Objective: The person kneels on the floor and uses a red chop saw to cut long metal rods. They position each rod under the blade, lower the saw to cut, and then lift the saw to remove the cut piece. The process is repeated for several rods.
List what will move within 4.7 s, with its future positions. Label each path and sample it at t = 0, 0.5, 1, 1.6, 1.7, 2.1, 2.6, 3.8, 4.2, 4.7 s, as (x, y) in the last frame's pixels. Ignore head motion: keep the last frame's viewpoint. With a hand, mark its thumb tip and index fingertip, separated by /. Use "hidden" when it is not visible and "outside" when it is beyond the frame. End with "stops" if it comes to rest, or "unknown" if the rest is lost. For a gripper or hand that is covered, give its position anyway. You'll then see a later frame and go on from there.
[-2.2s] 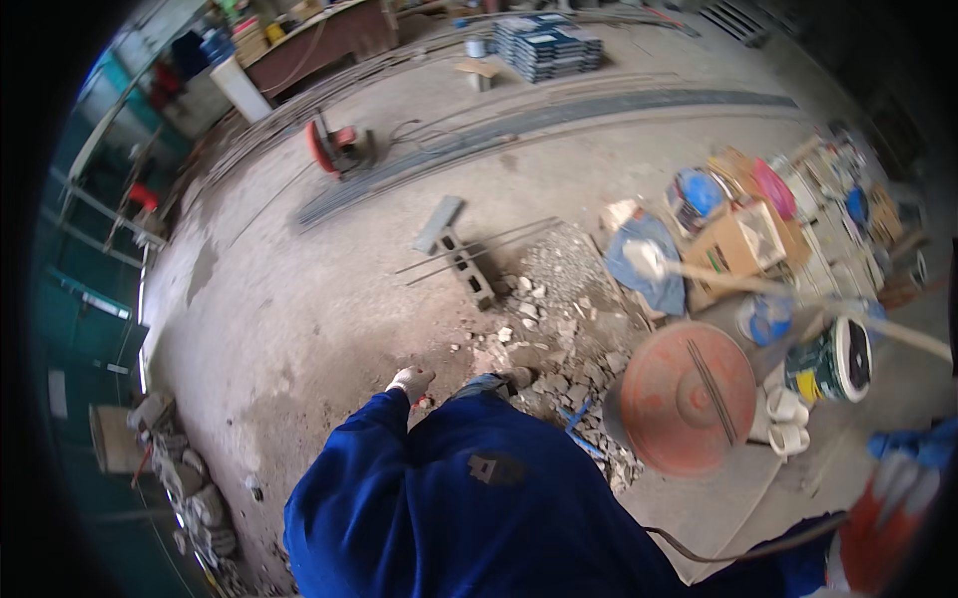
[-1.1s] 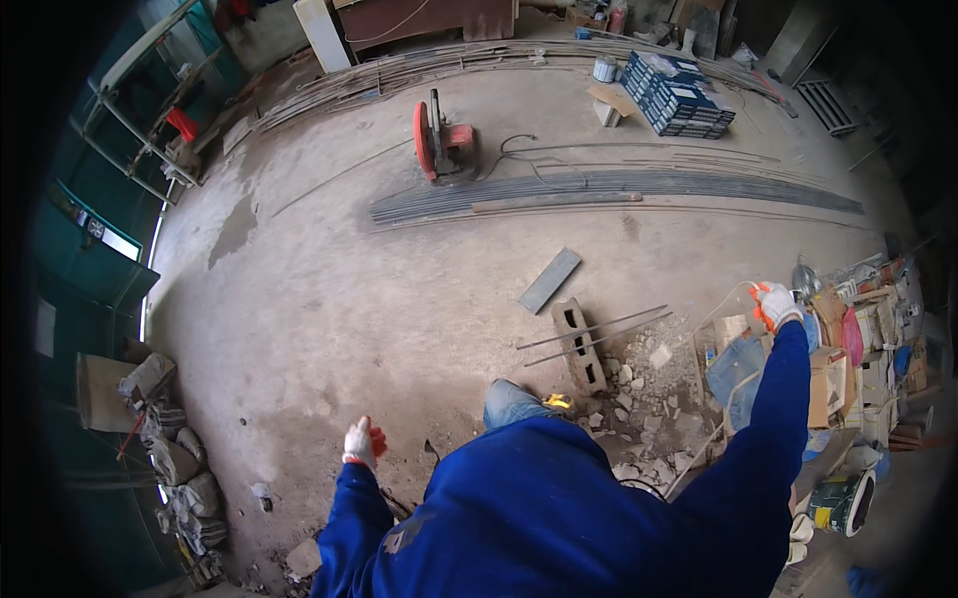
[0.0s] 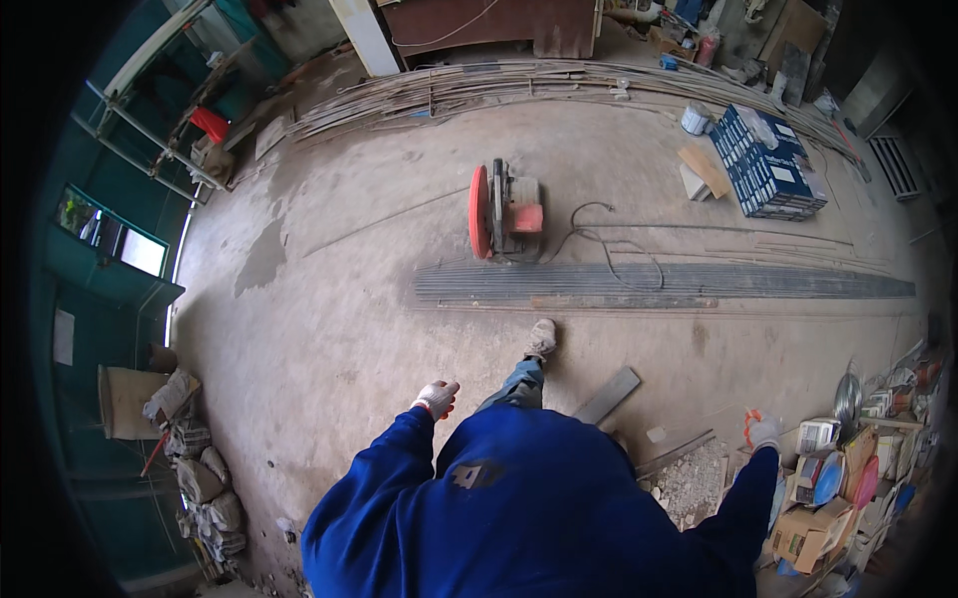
white power strip with cord: (656, 435) (660, 356) (657, 286) (654, 311) (656, 325) hidden hidden (657, 344) stops
left hand: (457, 385)/(454, 392) (505, 266)/(500, 276) (518, 264)/(511, 273) (551, 213)/(542, 223) (555, 206)/(547, 216) (546, 139)/(543, 147) (518, 172)/(523, 182) (675, 158)/(678, 156) (640, 109)/(639, 110) (634, 121)/(634, 121)
right hand: (748, 420)/(744, 417) (746, 370)/(743, 367) (714, 369)/(714, 364) (694, 383)/(696, 382) (694, 347)/(696, 347) (694, 171)/(693, 173) (667, 135)/(666, 139) (519, 99)/(514, 106) (526, 103)/(521, 111) (530, 105)/(531, 109)

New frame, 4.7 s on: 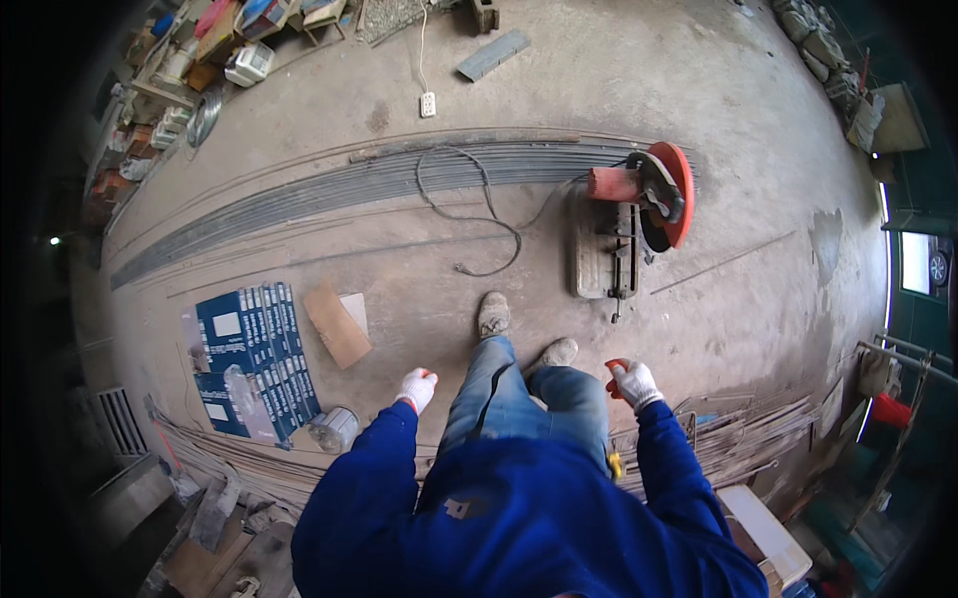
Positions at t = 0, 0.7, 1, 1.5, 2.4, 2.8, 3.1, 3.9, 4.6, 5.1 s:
long metal rod: (344, 256) (344, 256) (344, 256) (344, 256) (378, 272) (466, 250) (473, 243) (484, 240) (530, 236) (548, 236)
left hand: (433, 373)/(433, 377) (496, 272)/(495, 271) (496, 271)/(495, 269) (427, 200)/(425, 204) (458, 265)/(456, 260) (551, 248)/(548, 244) (585, 233)/(586, 226) (506, 249)/(498, 243) (545, 243)/(535, 241) (557, 241)/(546, 240)
right hand: (611, 364)/(605, 364) (558, 312)/(559, 300) (555, 301)/(555, 288) (560, 306)/(560, 292) (559, 312)/(561, 298) (562, 315)/(564, 303) (564, 316)/(566, 304) (561, 318)/(561, 305) (559, 314)/(561, 304) (568, 304)/(570, 290)

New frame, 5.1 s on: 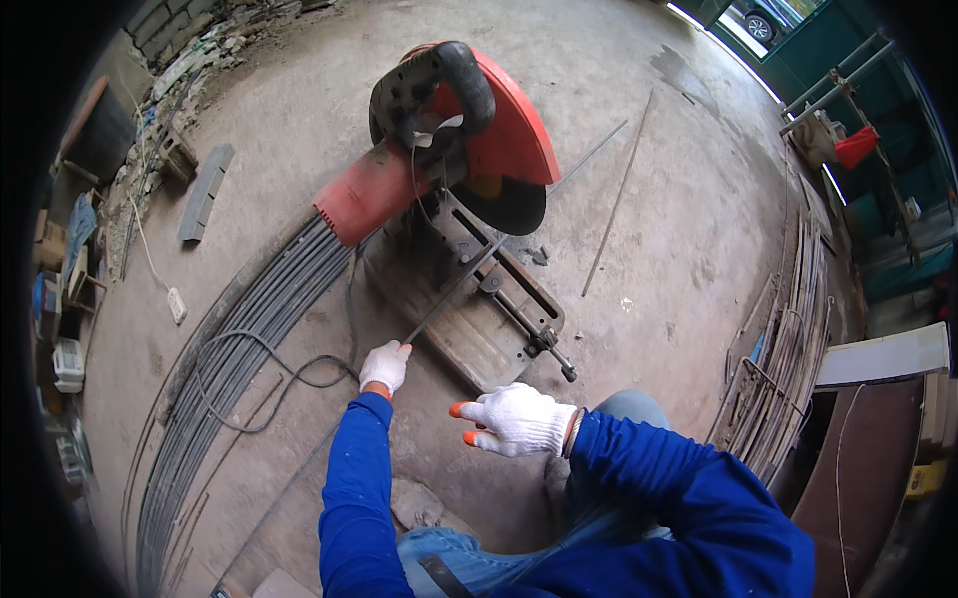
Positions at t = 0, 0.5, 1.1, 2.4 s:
long metal rod: (404, 344) (356, 403) (325, 446) (301, 465)
left hand: (406, 347)/(396, 356) (403, 353)/(394, 361) (333, 419)/(336, 424) (244, 450)/(221, 437)
right hand: (473, 441)/(462, 413) (534, 308)/(517, 277) (486, 375)/(470, 351) (422, 170)/(381, 110)

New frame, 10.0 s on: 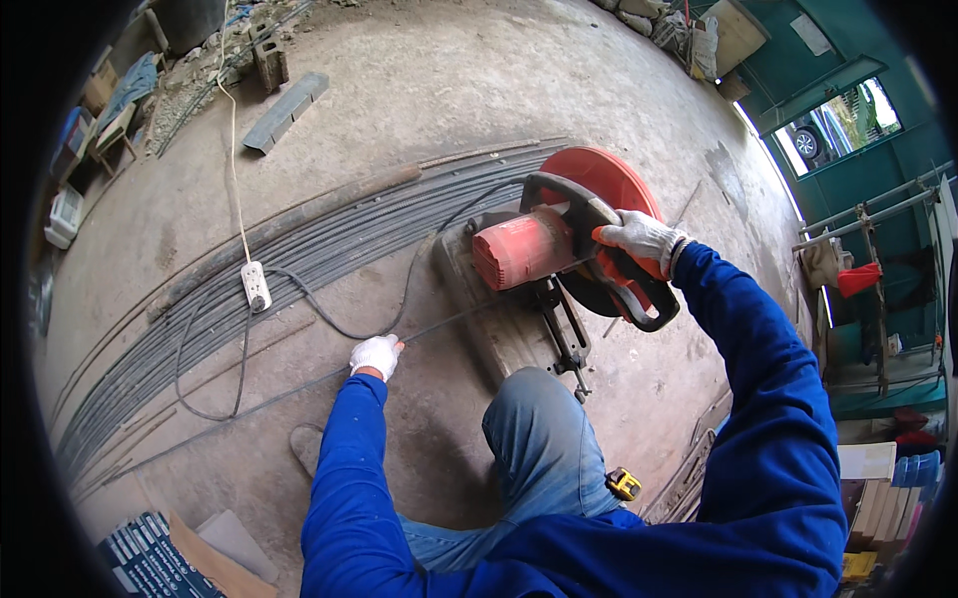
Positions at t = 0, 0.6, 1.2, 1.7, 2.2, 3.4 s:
red chop saw: (569, 247) (564, 240) (563, 234) (559, 228) (562, 233) (564, 244)
black power cord with plug: (305, 299) (305, 299) (327, 305) (327, 310) (288, 300) (288, 300)
long metal rod: (392, 345) (328, 375) (328, 375) (328, 375) (328, 375) (313, 381)
left hand: (401, 345)/(389, 347) (351, 309)/(333, 312) (261, 299)/(259, 302) (258, 305)/(256, 307) (356, 299)/(345, 288) (436, 329)/(427, 333)
right hand: (594, 232)/(595, 240) (602, 221)/(598, 227) (607, 216)/(603, 221) (596, 194)/(597, 206) (594, 203)/(594, 214) (608, 228)/(606, 233)

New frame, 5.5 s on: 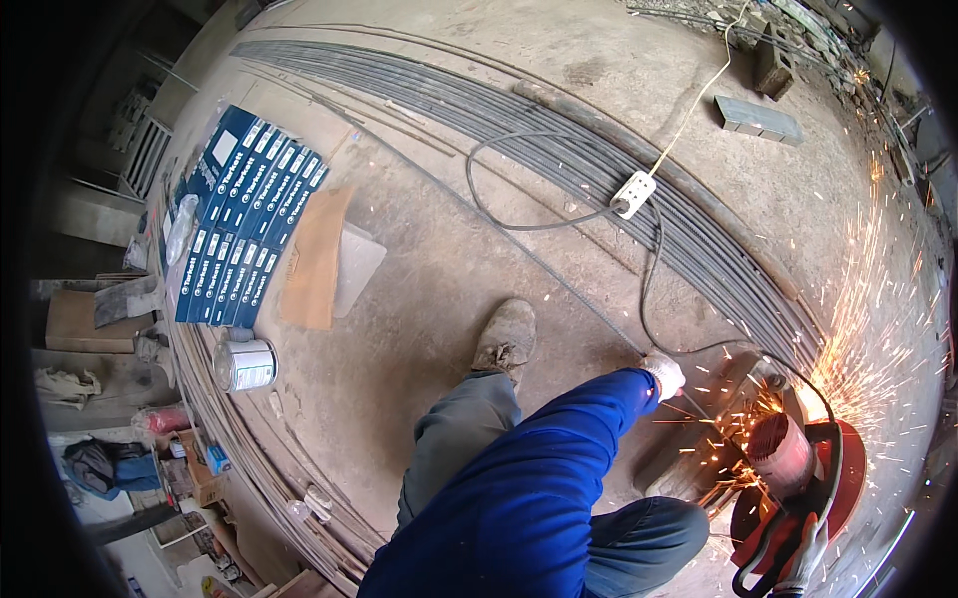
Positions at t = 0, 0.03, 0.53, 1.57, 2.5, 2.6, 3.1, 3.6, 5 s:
red chop saw: (793, 471) (794, 471) (792, 473) (809, 471) (826, 468) stops
long metal rod: (546, 269) (547, 269) (545, 267) (675, 395) (661, 382) (648, 367) (656, 373) (684, 402) (706, 426)
short cut metal rod piece: hidden hidden hidden hidden (780, 519) (780, 519) (772, 527) (737, 569) (763, 539)
left hand: (677, 397)/(668, 387) (677, 396)/(668, 387) (677, 396)/(669, 387) (660, 385)/(650, 369) (633, 370)/(639, 349) (614, 354)/(624, 332) (638, 359)/(629, 339) (648, 373)/(640, 358) (679, 396)/(670, 380)
right hand: (816, 515)/(812, 514) (818, 514)/(813, 513) (816, 518)/(811, 516) (844, 509)/(848, 512) (798, 577)/(793, 568) (764, 539)/(758, 531) (755, 512)/(754, 504) (717, 558)/(725, 546) (758, 530)/(760, 519)

